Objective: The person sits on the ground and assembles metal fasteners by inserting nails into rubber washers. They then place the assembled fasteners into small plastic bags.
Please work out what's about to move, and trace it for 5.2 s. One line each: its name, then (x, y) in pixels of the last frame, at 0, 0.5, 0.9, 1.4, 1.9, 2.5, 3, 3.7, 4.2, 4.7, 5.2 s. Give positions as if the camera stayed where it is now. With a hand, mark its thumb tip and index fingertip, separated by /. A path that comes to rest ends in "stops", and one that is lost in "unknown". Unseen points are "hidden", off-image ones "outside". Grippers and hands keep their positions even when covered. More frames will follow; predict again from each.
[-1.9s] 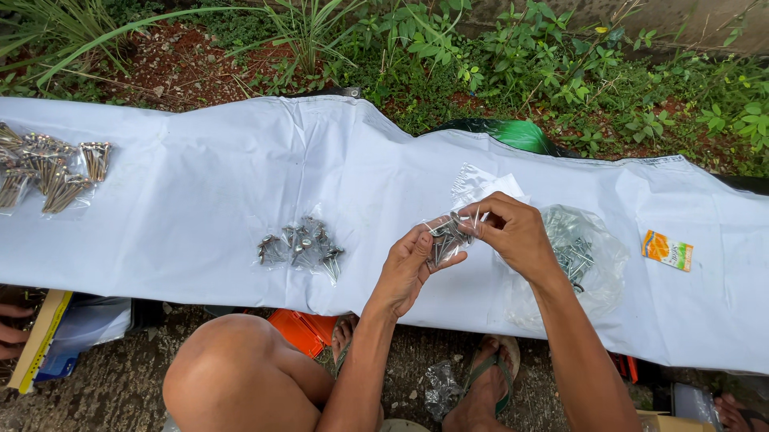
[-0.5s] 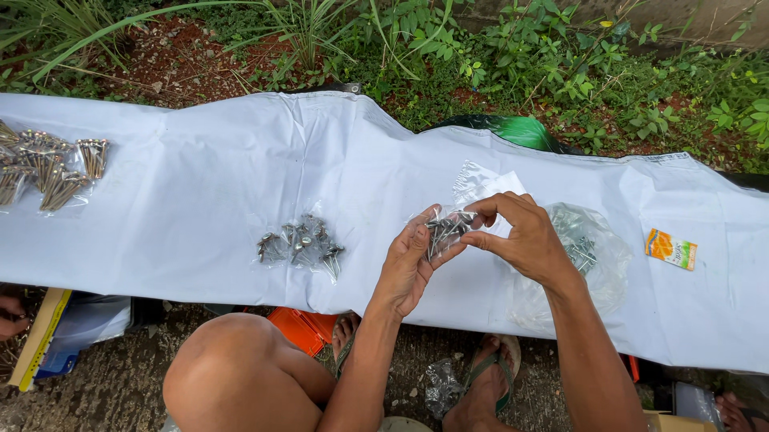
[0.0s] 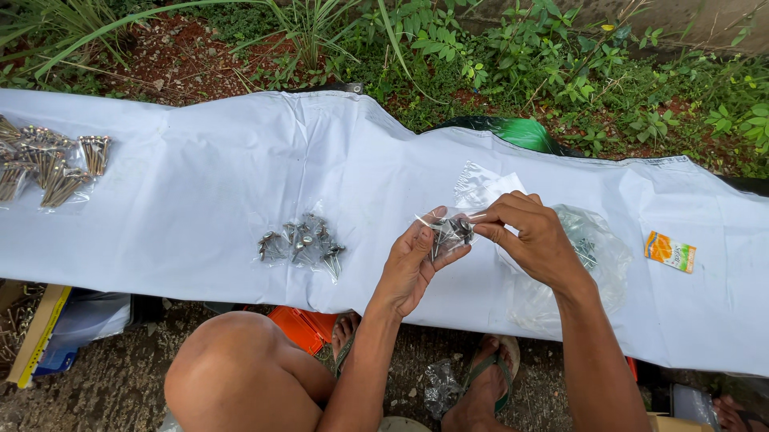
small clear bag of fasteners: (448, 234) (447, 237) (433, 228) (338, 208) (310, 229) stops
silver nail: hidden hidden hidden hidden hidden hidden hidden hidden (512, 234) (484, 239) (444, 209)
left hand: (429, 226)/(444, 210) (435, 232)/(449, 213) (410, 227)/(426, 209) (392, 231)/(420, 220) (431, 256)/(453, 249) (408, 249)/(416, 239) (440, 249)/(445, 241) (485, 237)/(485, 221) (500, 241)/(503, 228) (475, 236)/(477, 232) (435, 219)/(435, 213)
right hand: (473, 224)/(473, 225) (468, 231)/(471, 227) (455, 205)/(459, 203) (325, 200)/(311, 196) (284, 220)/(273, 213) (493, 231)/(495, 227) (567, 259)/(571, 244) (590, 245)/(592, 234) (523, 235)/(526, 224) (492, 234)/(495, 229) (526, 238)/(528, 228)

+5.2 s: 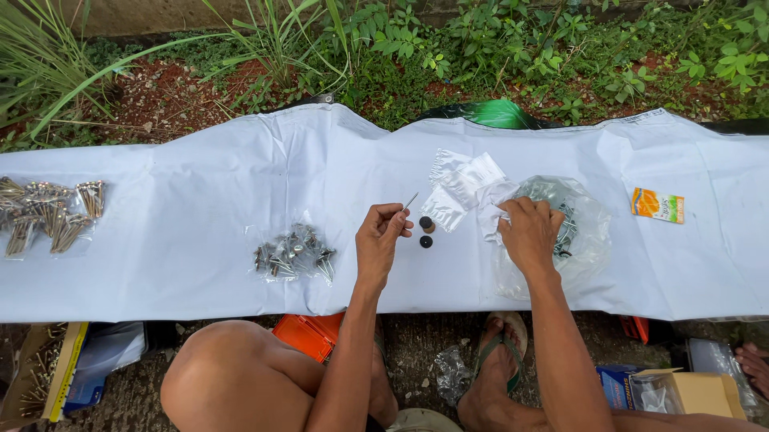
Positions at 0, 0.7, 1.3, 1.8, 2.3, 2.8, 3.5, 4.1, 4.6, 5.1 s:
white cloth rag: (493, 214) (477, 215) (443, 232) (470, 241) (466, 251) (463, 263) (438, 242) (441, 239) (444, 229) (452, 230)
silver nail: (410, 203) (455, 211) (439, 210) (400, 198) (388, 211) (416, 228) hidden hidden hidden hidden
black rubber washer: (425, 241) (425, 241) (425, 241) (425, 241) (428, 232) (431, 230) (424, 231) (432, 220) (427, 220) (403, 207)
left hand: (401, 213)/(402, 208) (447, 222)/(446, 221) (428, 212)/(430, 221) (408, 212)/(400, 213) (390, 221)/(395, 219) (426, 224)/(430, 234) (424, 226)/(423, 230) (423, 223)/(427, 222) (414, 218)/(422, 218) (389, 208)/(401, 209)
right hand: (502, 219)/(503, 209) (487, 199)/(480, 201) (439, 217)/(444, 219) (470, 244)/(465, 215) (428, 233)/(432, 236) (433, 222)/(436, 231) (432, 234)/(442, 224) (439, 217)/(442, 234) (441, 212)/(448, 215) (470, 224)/(463, 202)

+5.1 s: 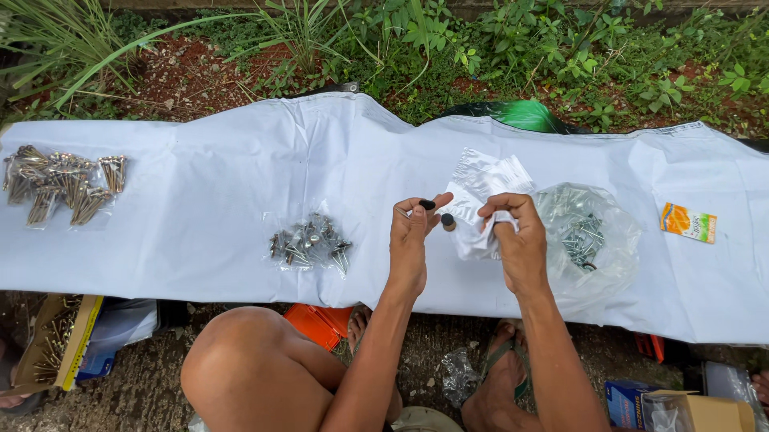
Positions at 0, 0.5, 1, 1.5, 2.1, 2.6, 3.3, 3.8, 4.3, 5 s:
white cloth rag: (478, 232) (446, 257) (456, 259) (464, 260) (472, 267) (473, 270) (470, 263) (620, 277) (577, 269) (505, 255)
silver nail: hidden hidden (434, 218) (442, 221) (453, 229) (454, 235) (453, 218) (433, 204) (436, 225) hidden
black rubber washer: (427, 204) (433, 209) (432, 205) (435, 204) (448, 214) (449, 220) (457, 228) (434, 219) (445, 228) hidden
silver nail: hidden hidden hidden hidden hidden hidden hidden (594, 230) (553, 232) (485, 235)
left hand: (416, 204)/(428, 207) (427, 209)/(436, 209) (422, 207)/(426, 202) (428, 209)/(431, 205) (442, 217)/(446, 217) (441, 222)/(447, 219) (459, 235)/(457, 227) (433, 221)/(432, 221) (428, 226)/(433, 221) (478, 232)/(486, 211)
right hand: (498, 227)/(493, 204) (424, 243)/(428, 232) (439, 239)/(442, 233) (451, 237)/(453, 233) (453, 244)/(456, 211) (454, 250)/(456, 216) (453, 233)/(461, 226) (611, 238)/(601, 232) (583, 228)/(588, 226) (487, 227)/(485, 223)

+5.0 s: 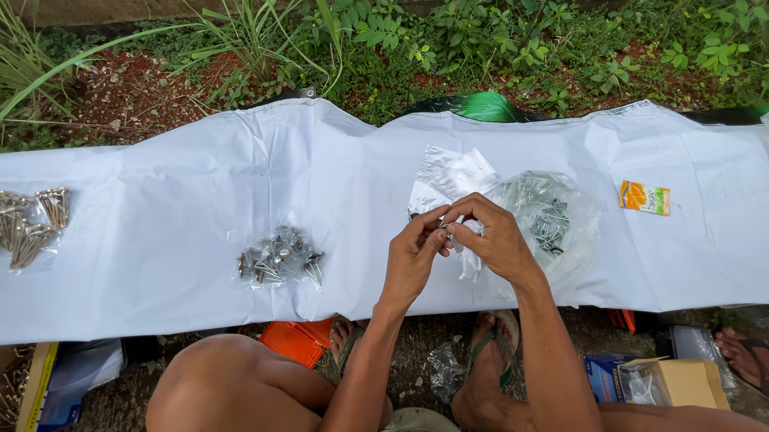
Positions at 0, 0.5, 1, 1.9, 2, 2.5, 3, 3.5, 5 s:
white cloth rag: (469, 251) (443, 244) (475, 203) (464, 201) (438, 223) (449, 231) (428, 219) (437, 229) hidden
silver nail: (447, 233) (444, 231) (441, 229) (415, 211) (417, 213) (428, 221) (426, 234) (424, 245) (386, 218)
left hand: (441, 230)/(446, 207) (435, 223)/(438, 213) (427, 226)/(429, 221) (425, 227)/(413, 227) (422, 226)/(417, 223) (430, 223)/(427, 222) (421, 225)/(419, 226) (432, 229)/(420, 215) (394, 214)/(389, 212)
right hand: (448, 224)/(445, 221) (434, 216)/(445, 193) (501, 183)/(497, 174) (463, 201)/(469, 199) (433, 219)/(437, 218) (461, 204)/(457, 197) (426, 221)/(432, 212) (429, 215)/(435, 228) (423, 218)/(428, 221)

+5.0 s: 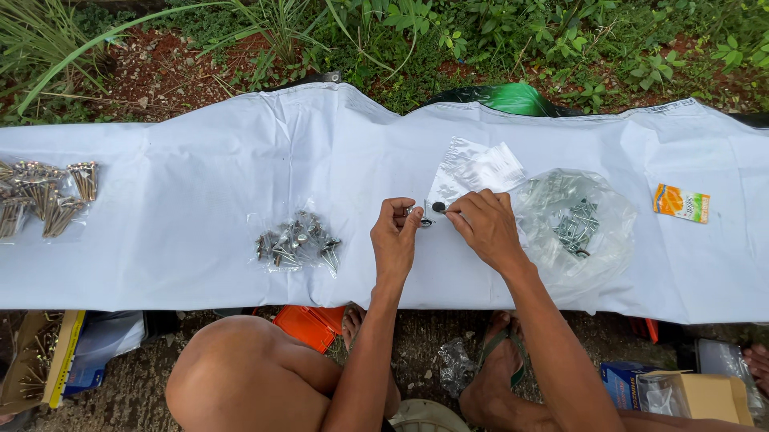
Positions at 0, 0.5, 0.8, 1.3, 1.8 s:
silver nail: (410, 211) (424, 212) (426, 214) (426, 219) (426, 220)
left hand: (418, 207)/(413, 205) (431, 211)/(423, 205) (430, 212)/(424, 207) (433, 213)/(428, 211) (431, 216)/(426, 219)

